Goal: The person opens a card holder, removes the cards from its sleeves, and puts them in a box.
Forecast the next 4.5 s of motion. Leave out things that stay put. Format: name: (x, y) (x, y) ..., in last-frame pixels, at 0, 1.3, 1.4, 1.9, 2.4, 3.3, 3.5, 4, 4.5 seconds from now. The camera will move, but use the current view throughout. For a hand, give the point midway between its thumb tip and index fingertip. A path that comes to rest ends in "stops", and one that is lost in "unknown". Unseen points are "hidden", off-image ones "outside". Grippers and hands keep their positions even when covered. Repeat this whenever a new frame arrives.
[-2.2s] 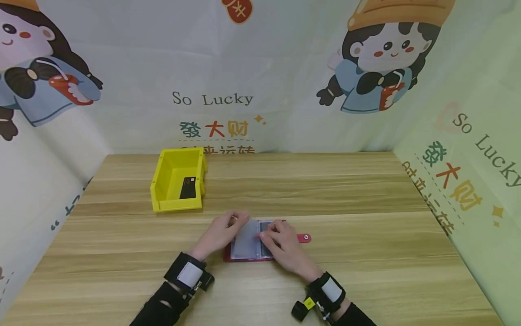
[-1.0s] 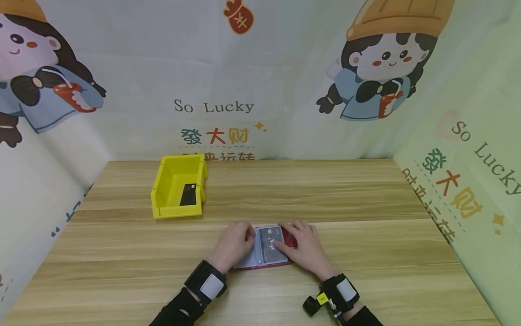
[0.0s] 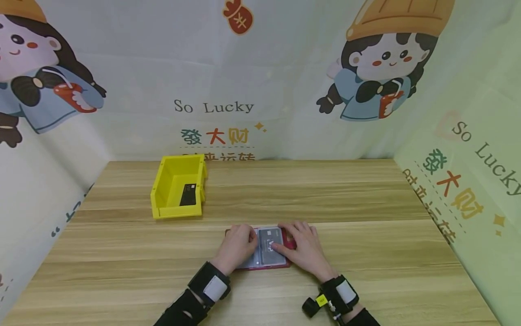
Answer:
black VIP card: (271, 246) (271, 247) (271, 247) (270, 247) (270, 247) (267, 246) (265, 246) (260, 246) (253, 245)
left hand: (251, 235) (253, 235) (253, 236) (253, 235) (252, 235) (253, 235) (251, 234) (248, 233) (241, 231)

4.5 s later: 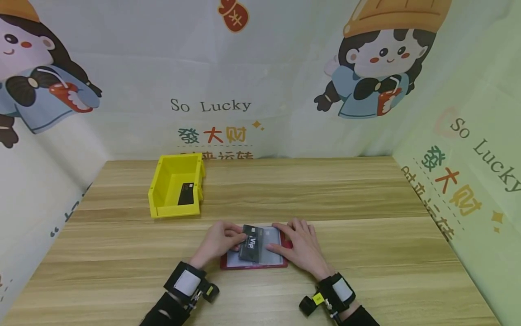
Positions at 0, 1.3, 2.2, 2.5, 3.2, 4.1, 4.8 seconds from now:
black VIP card: (252, 244) (206, 210) (184, 189) (181, 185) (185, 185) (187, 190) (188, 191)
left hand: (240, 230) (199, 200) (177, 184) (173, 182) (177, 180) (184, 183) (188, 187)

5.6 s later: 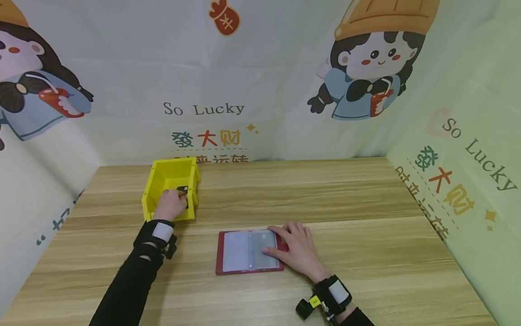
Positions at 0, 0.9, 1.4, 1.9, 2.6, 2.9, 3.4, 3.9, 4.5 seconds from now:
left hand: (185, 195) (210, 191) (230, 221) (237, 234) (241, 245) (241, 244) (241, 241) (237, 229) (230, 229)
right hand: (261, 234) (261, 234) (261, 234) (261, 234) (261, 233) (262, 234) (261, 239) (249, 241) (255, 239)

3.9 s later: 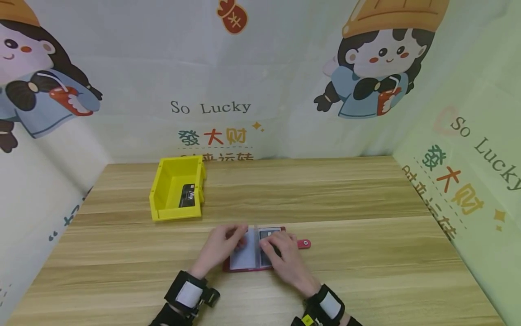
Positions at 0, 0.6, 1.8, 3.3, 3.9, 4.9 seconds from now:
left hand: (243, 226) (236, 226) (251, 234) stops
right hand: (255, 239) (261, 237) (268, 232) stops

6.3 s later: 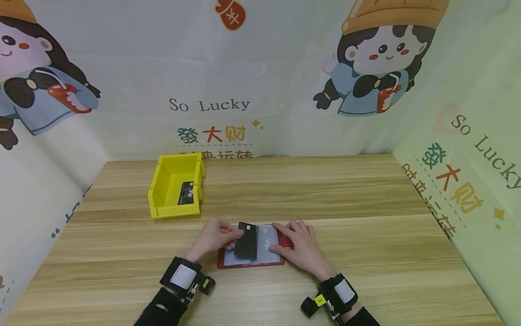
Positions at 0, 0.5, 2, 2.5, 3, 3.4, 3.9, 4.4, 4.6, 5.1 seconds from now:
plain black chip card: (246, 241) (233, 232) (193, 195) (182, 184) (178, 178) (180, 182) (186, 186) (187, 189) stops
left hand: (236, 230) (224, 221) (182, 191) (170, 181) (167, 174) (170, 177) (178, 181) (182, 186) (184, 189) (185, 191)

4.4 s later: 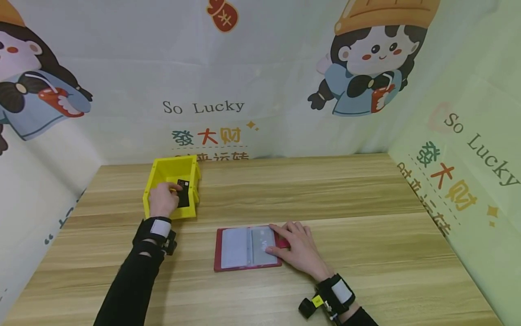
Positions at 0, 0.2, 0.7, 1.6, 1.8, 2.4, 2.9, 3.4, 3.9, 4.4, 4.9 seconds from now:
left hand: (178, 189) (180, 191) (181, 194) (220, 200) (233, 217) (245, 238) (246, 241) (246, 242) (246, 241) (245, 231) (244, 222)
right hand: (262, 232) (262, 232) (262, 233) (262, 232) (262, 232) (262, 231) (261, 228) (259, 229) (261, 234) (259, 244) (244, 245)

